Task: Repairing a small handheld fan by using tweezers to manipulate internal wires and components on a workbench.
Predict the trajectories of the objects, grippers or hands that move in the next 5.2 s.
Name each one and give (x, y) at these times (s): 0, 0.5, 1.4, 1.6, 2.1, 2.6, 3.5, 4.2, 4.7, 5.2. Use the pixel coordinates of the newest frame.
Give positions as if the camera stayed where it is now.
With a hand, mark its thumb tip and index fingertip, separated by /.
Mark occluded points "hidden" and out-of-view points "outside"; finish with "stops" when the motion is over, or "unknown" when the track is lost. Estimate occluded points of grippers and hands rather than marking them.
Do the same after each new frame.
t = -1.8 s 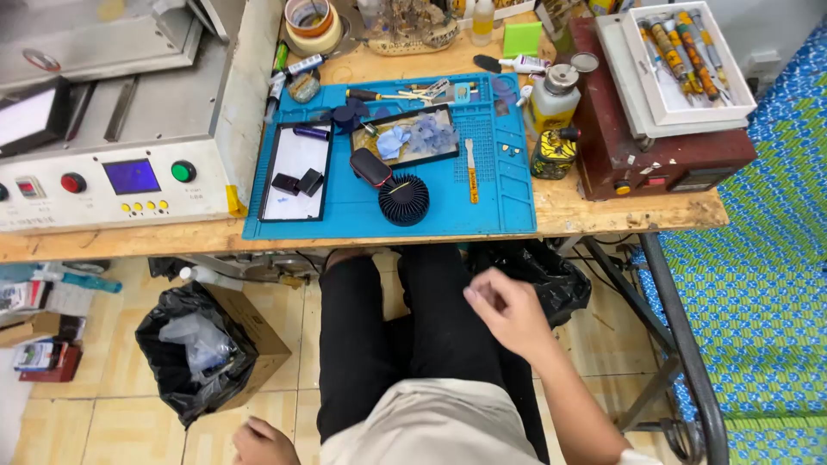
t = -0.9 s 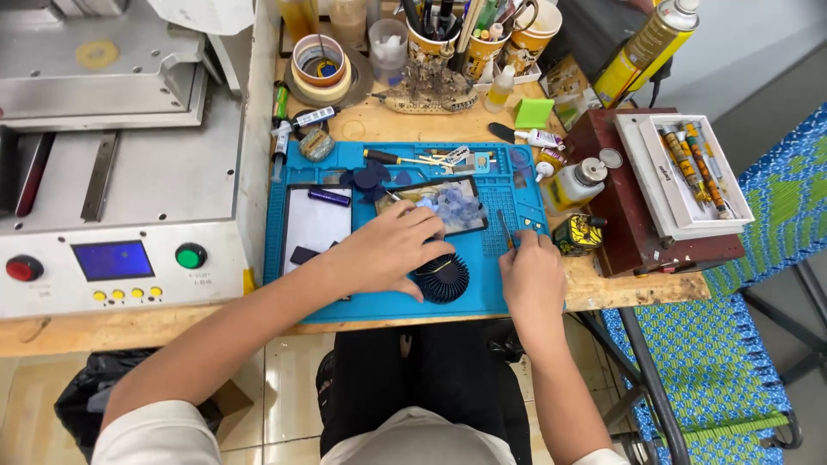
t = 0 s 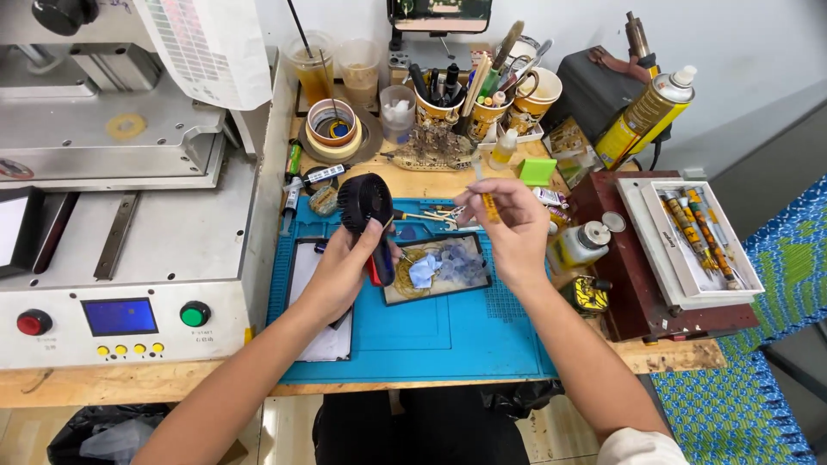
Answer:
black and red handheld fan: (370, 222) (363, 223) (377, 234) (379, 233) (384, 234) (374, 226) (380, 231) (366, 235) (372, 237) (380, 238)
yellow-handled metal pry tool: (487, 199) (439, 207) (420, 246) (422, 245) (426, 239) (434, 223) (435, 234) (420, 253) stops
left hand: (377, 219)/(385, 215) (344, 205)/(382, 205) (366, 217)/(372, 198) (370, 220)/(369, 203) (378, 223)/(370, 205) (373, 224)/(351, 196) (397, 263)/(367, 207) (357, 255)/(362, 192) (374, 264)/(367, 206) (382, 253)/(378, 203)
right hand: (473, 199)/(472, 187) (437, 221)/(426, 208) (420, 243)/(409, 235) (421, 243)/(411, 238) (421, 239)/(412, 234) (439, 223)/(429, 218) (435, 226)/(428, 229) (417, 246)/(405, 248) (418, 246)/(406, 250) (421, 245)/(412, 252)

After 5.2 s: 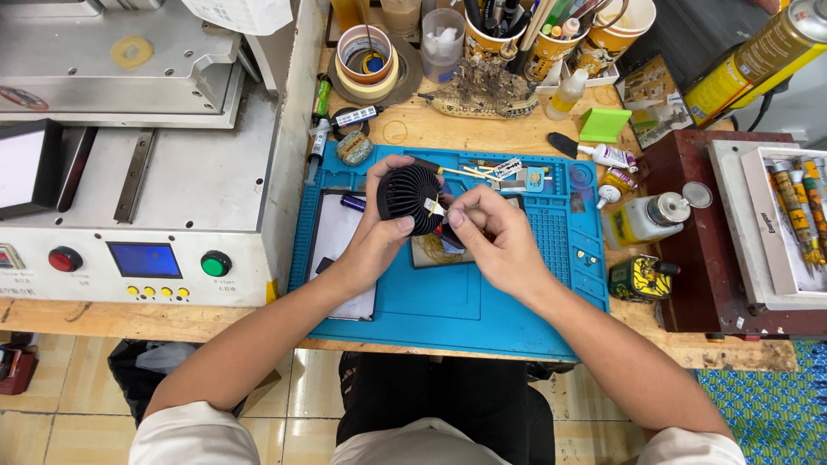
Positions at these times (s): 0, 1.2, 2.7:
yellow-handled metal pry tool: (457, 218) (459, 226) (480, 211)
left hand: (413, 221)/(412, 160) (413, 218)/(421, 165) (375, 194)/(390, 144)
right hand: (458, 212)/(448, 219) (457, 217)/(449, 221) (475, 203)/(472, 215)

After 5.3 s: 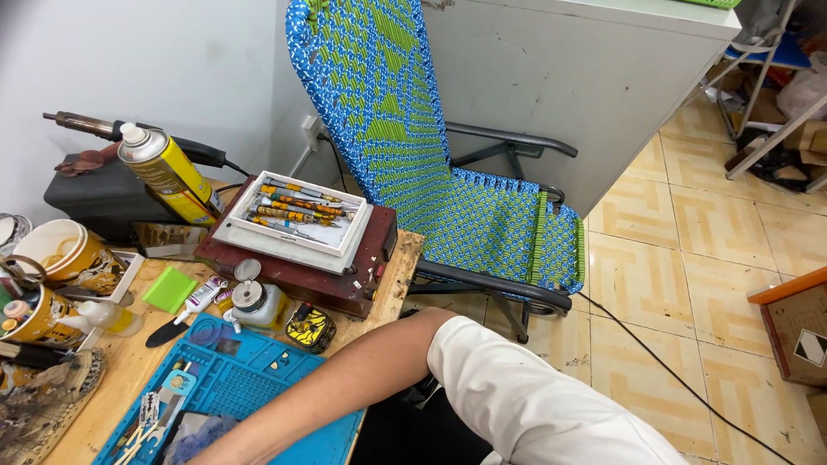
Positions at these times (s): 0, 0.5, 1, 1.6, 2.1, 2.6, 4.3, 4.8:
yellow-handled metal pry tool: hidden hidden hidden hidden outside (104, 439) hidden hidden

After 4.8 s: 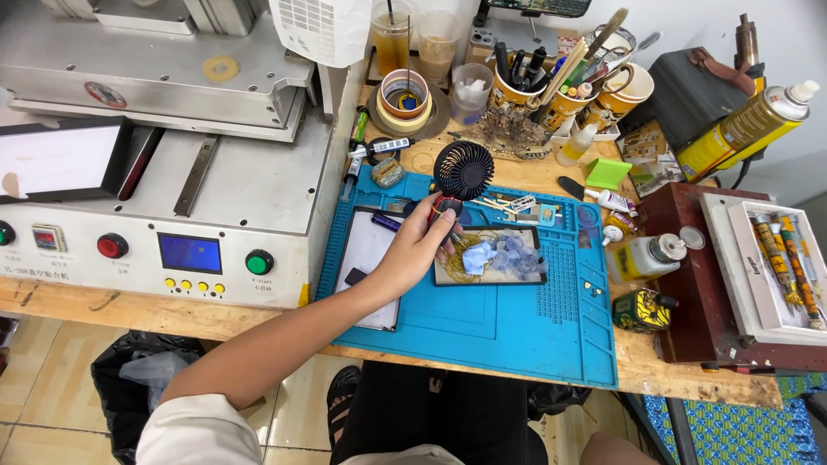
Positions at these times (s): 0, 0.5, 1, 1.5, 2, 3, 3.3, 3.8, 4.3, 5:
black and red handheld fan: (459, 182) (457, 180) (477, 201) (495, 205) (497, 207) (503, 214) (494, 222) (497, 220) (503, 217) (507, 200)
yellow-handled metal pry tool: hidden hidden (562, 199) (545, 211) (545, 216) (550, 214) (542, 223) (546, 220) (552, 216) (549, 205)
left hand: (451, 212)/(447, 195) (450, 212)/(453, 189) (463, 229)/(474, 215) (475, 234)/(476, 208) (471, 236)/(463, 207) (469, 228)/(475, 202) (464, 224)/(472, 203) (457, 222)/(467, 197) (457, 222)/(472, 196) (482, 257)/(479, 198)

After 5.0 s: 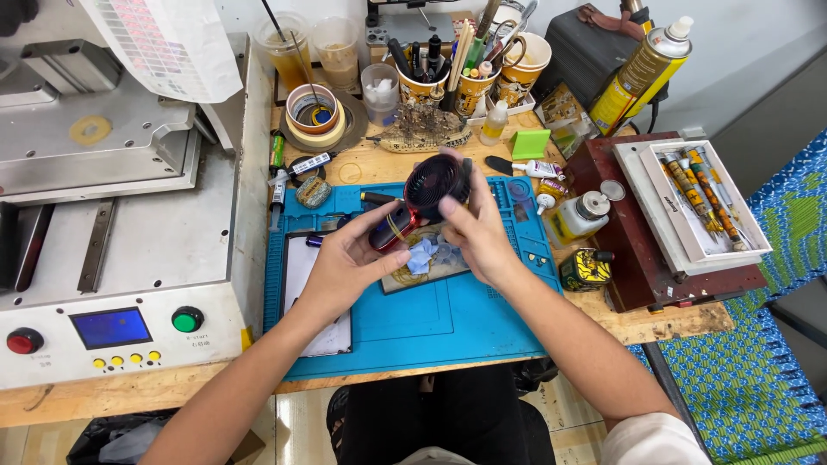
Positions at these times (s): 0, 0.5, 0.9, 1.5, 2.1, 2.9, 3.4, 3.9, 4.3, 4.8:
black and red handheld fan: (424, 198) (426, 205) (427, 205) (429, 207) (431, 204) (432, 206) (464, 172) (421, 207) (427, 210) (423, 215)
yellow-handled metal pry tool: (464, 194) (461, 214) (462, 213) (463, 214) (465, 212) (466, 215) (472, 221) (467, 221) (463, 221) (456, 222)
left hand: (412, 259)/(398, 201) (419, 275)/(412, 211) (415, 273)/(413, 222) (412, 272)/(409, 230) (417, 278)/(420, 228) (415, 281)/(420, 241) unknown
right hand: (441, 195)/(447, 151) (456, 182)/(440, 160) (458, 181)/(441, 159) (460, 184)/(443, 160) (463, 184)/(446, 158) (465, 186)/(452, 159) (478, 184)/(459, 153) (462, 196)/(445, 167) (455, 192)/(447, 163) (451, 194)/(439, 163)

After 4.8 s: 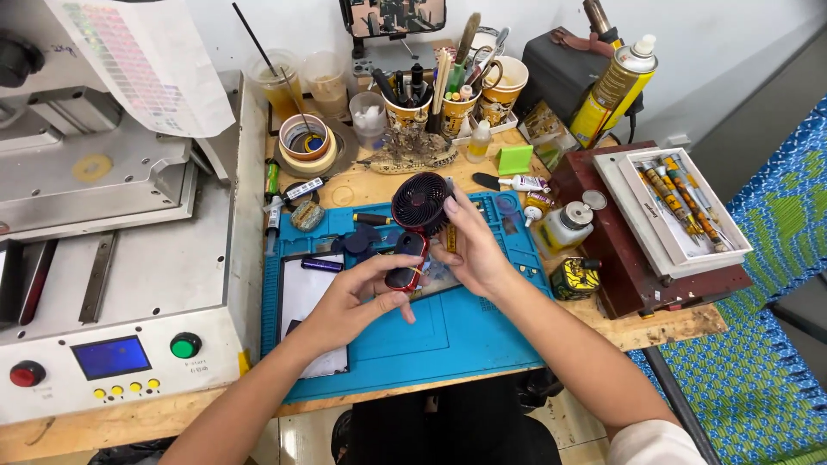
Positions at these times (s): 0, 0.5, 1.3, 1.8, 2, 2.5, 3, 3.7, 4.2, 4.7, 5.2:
black and red handheld fan: (419, 222) (424, 212) (411, 231) (406, 211) (404, 214) (399, 218) (399, 218) (389, 228) (391, 229) (394, 224) (398, 217)
yellow-handled metal pry tool: (451, 229) (459, 222) (455, 233) (463, 212) (462, 214) (457, 214) (457, 216) (444, 225) (450, 223) (451, 218) (453, 211)
left hand: (403, 295)/(418, 256) (396, 281)/(400, 231) (392, 270)/(381, 238) (368, 254)/(325, 212) (364, 252)/(339, 222) (379, 260)/(348, 214) (366, 255)/(341, 224) (372, 255)/(335, 238) (377, 260)/(330, 240) (376, 257)/(352, 218) (375, 259)/(357, 212)
right hand: (444, 201)/(432, 175) (452, 197)/(446, 169) (425, 253)/(448, 192) (436, 216)/(445, 170) (433, 219)/(446, 172) (428, 221)/(436, 174) (425, 224)/(440, 175) (413, 238)/(429, 186) (418, 242)/(430, 191) (419, 228)/(427, 182) (427, 217)/(429, 177)

